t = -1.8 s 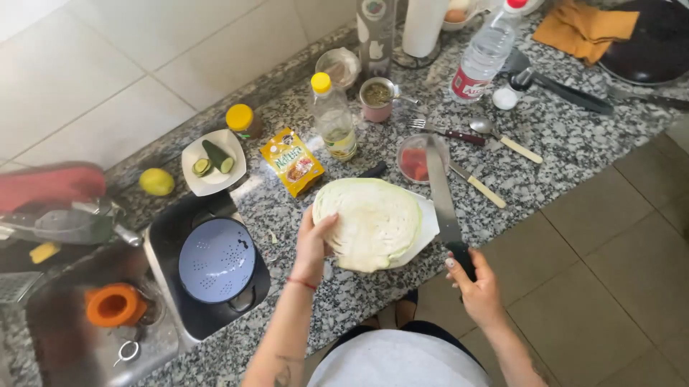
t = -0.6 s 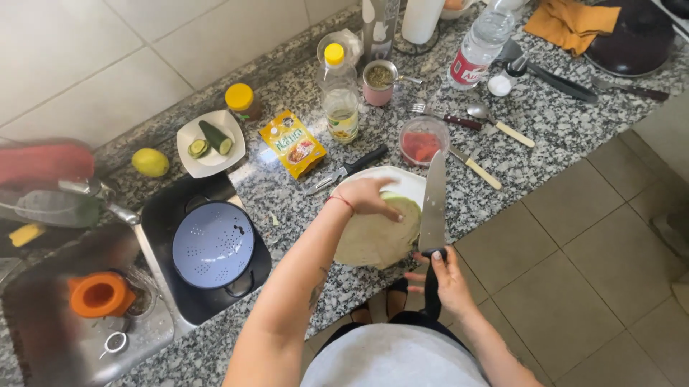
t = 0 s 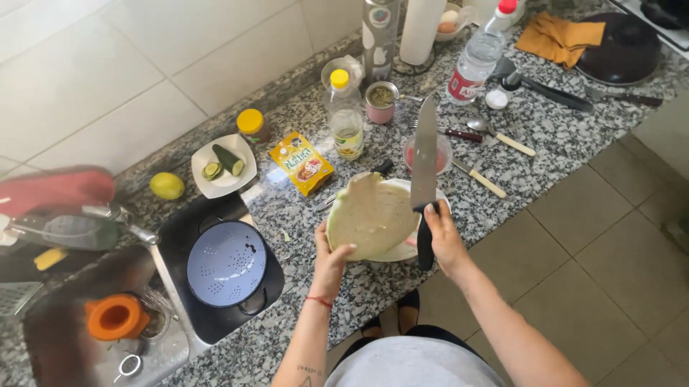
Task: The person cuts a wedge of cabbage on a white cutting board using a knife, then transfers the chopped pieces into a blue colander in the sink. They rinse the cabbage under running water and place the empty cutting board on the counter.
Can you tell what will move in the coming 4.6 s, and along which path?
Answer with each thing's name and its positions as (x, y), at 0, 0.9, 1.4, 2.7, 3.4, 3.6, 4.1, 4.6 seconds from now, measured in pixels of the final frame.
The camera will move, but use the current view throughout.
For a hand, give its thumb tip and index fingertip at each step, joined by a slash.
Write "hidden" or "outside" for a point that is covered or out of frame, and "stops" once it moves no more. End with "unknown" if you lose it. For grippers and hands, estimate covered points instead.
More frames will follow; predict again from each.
large black-handled knife: (425, 185) (404, 211) (319, 224) (308, 289) (343, 280) (339, 275) (336, 277) (309, 285)
cabbage wedge: (370, 217) (350, 256) (327, 286) (316, 292) (312, 288) (311, 284) (301, 296) (299, 275)
left hand: (359, 246)/(333, 220) (353, 278)/(318, 258) (342, 302)/(302, 300) (338, 312)/(296, 317) (330, 308)/(291, 313) (330, 305)/(289, 309) (305, 293)/(250, 299) (293, 275)/(290, 268)
right hand: (427, 202)/(423, 202) (424, 225)/(421, 218) (342, 228)/(340, 225) (351, 282)/(336, 275) (377, 276)/(373, 274) (373, 269)/(364, 268) (358, 275)/(340, 265) (349, 273)/(340, 269)

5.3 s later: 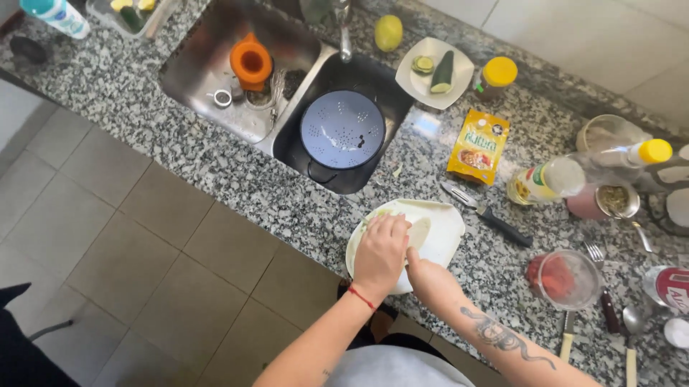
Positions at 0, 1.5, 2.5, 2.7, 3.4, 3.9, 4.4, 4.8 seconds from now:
large black-handled knife: (396, 249) (396, 236) (417, 267) (478, 310) (496, 260) stops
cabbage wedge: (405, 232) (391, 212) (395, 222) (398, 224) (386, 184) (365, 166) (397, 192) (398, 216)
left hand: (407, 237)/(407, 227) (386, 230)/(400, 215) (386, 233)/(401, 218) (379, 248)/(407, 213) (359, 258)/(344, 206) (332, 230)/(335, 205) (336, 233)/(342, 207) (340, 235)/(344, 209)
right hand: (411, 270)/(414, 262) (412, 259)/(409, 247) (422, 283)/(420, 275) (476, 330)/(483, 325) (375, 192)/(412, 156) (365, 197)/(382, 174) (402, 206)/(414, 187) (381, 210)/(407, 190)

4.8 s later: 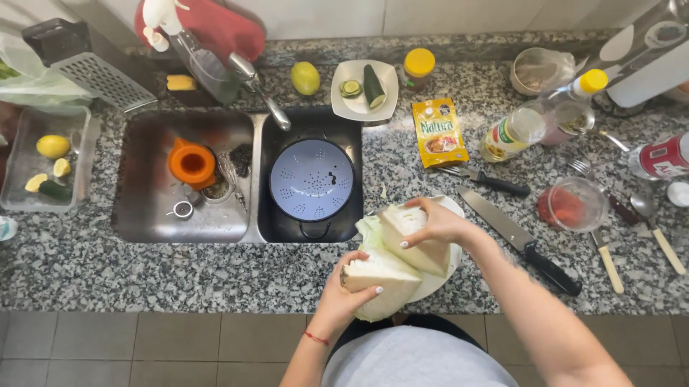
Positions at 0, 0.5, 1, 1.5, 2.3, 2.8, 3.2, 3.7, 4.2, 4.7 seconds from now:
cabbage wedge: (416, 238) (427, 232) (480, 252) (488, 245) (426, 251) (529, 263) (520, 256) (455, 256) (410, 224) (440, 226)
larger cabbage wedge: (381, 282) (370, 276) (425, 114) (465, 92) stops
pale green cabbage leaf: hidden hidden hidden hidden (390, 215) (393, 254) (401, 220) (424, 256) (412, 258) (420, 238)
left hand: (379, 289)/(367, 263) (364, 284)/(351, 258) (426, 107)/(402, 91) (473, 100)/(439, 70) (386, 222)/(381, 204) (388, 251)/(384, 235) (395, 227)/(382, 209) (426, 223)/(429, 221) (411, 220)/(400, 208) (423, 219)/(423, 203)
right hand: (400, 244)/(406, 207) (429, 254)/(428, 214) (472, 266)/(492, 229) (509, 249)/(504, 222) (444, 256)/(453, 226) (567, 271)/(552, 250) (565, 263)/(555, 252) (484, 245)/(497, 227) (483, 225)/(488, 221) (443, 245)/(456, 206)

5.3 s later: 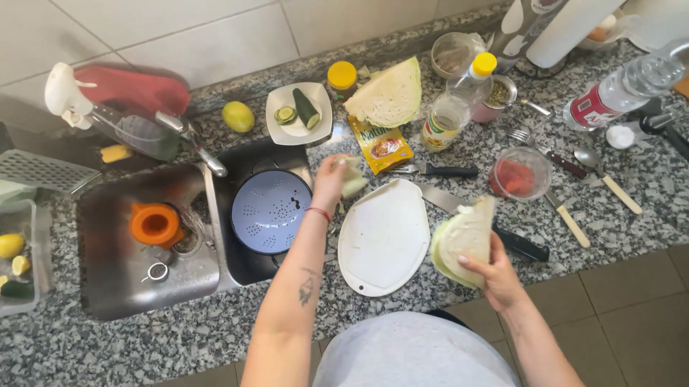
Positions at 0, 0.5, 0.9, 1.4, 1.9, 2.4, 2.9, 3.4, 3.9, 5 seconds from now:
large black-handled knife: (497, 231) (497, 231) (497, 231) (497, 231) (497, 231) (497, 231) (497, 231) (497, 231) (497, 231) (421, 291)
white cutting board: (384, 238) (383, 242) (287, 253) (208, 209) (210, 202) (226, 228) (308, 260) (356, 262) (409, 255) (409, 255)
cabbage wedge: (465, 244) (457, 242) (465, 244) (465, 244) (465, 244) (465, 244) (465, 244) (463, 244) (423, 259) (388, 254)
pale green cabbage leaf: (351, 177) (324, 176) stops
left hand: (346, 161)/(347, 154) (362, 199)/(366, 194) (303, 193)/(307, 188) (187, 139)/(170, 121) (146, 121)/(154, 131) (164, 136)/(167, 121) (260, 271)/(269, 257) (316, 275)/(305, 261) (424, 300)/(385, 221) (391, 276)/(383, 234)
right hand: (454, 260)/(476, 224) (459, 269)/(474, 230) (351, 210)/(358, 171) (264, 177)/(266, 173) (259, 170)/(261, 166) (257, 209)/(262, 200) (369, 266)/(365, 258) (457, 264)/(491, 227) (432, 296)/(441, 237) (424, 316)/(432, 308)

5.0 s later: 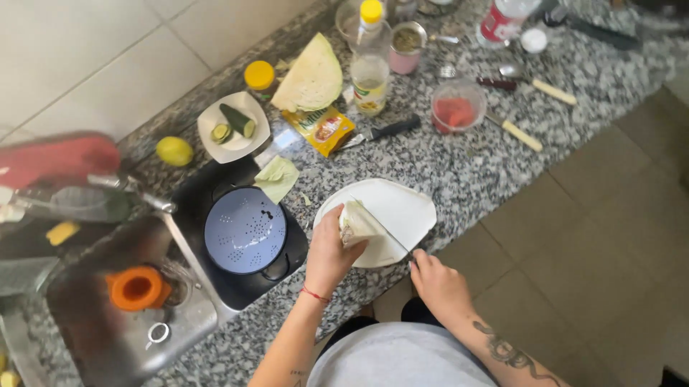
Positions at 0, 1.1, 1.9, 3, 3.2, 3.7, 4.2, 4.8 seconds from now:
large black-handled knife: (402, 246) (380, 226) (394, 248) (375, 247) (363, 233) stops
cabbage wedge: (358, 224) (366, 227) (368, 227) (345, 229) stops
left hand: (365, 242)/(342, 206) (366, 243)/(357, 202) (366, 245)/(357, 205) (351, 246)/(336, 207) (351, 241)/(335, 206) stops
right hand: (412, 268)/(417, 258) (391, 257)/(392, 247) (397, 273)/(399, 264) (384, 270)/(389, 265) (369, 249)/(371, 245) (382, 269)/(383, 255) (385, 265)/(383, 253) (376, 261)/(379, 257)

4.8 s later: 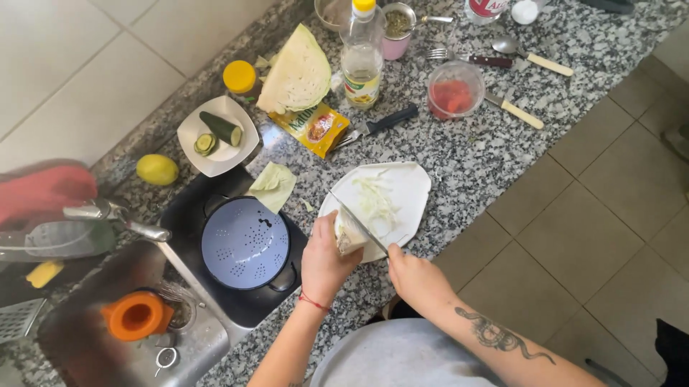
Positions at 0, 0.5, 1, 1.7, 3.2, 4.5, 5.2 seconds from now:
right hand: (391, 266)/(393, 261) (379, 251)/(378, 245) (387, 260)/(385, 250) (390, 259)/(392, 254) (392, 267)/(391, 259) (379, 259)/(381, 254) (378, 252)/(377, 244)

